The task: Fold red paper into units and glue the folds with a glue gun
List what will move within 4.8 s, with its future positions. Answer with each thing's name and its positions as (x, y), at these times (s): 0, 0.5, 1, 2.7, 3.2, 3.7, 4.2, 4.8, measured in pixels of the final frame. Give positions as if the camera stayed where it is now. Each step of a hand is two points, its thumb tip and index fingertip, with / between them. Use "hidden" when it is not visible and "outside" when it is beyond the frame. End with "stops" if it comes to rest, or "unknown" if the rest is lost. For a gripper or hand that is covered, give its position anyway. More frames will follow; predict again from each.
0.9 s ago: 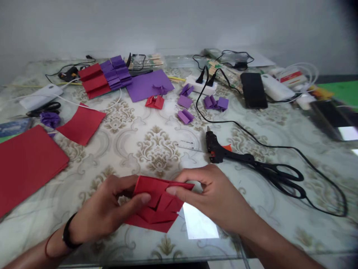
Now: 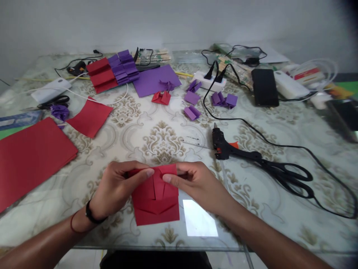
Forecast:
folded red origami paper: (156, 194) (151, 179) (154, 180) (159, 181) (159, 191) (156, 199) (157, 181) (157, 184)
left hand: (154, 171)/(154, 176) (156, 169)/(147, 161) (159, 176)/(157, 165) (158, 178)/(159, 177) (160, 188)/(156, 192) (162, 188)/(162, 190) (147, 166)/(157, 154) (150, 178)/(153, 174)

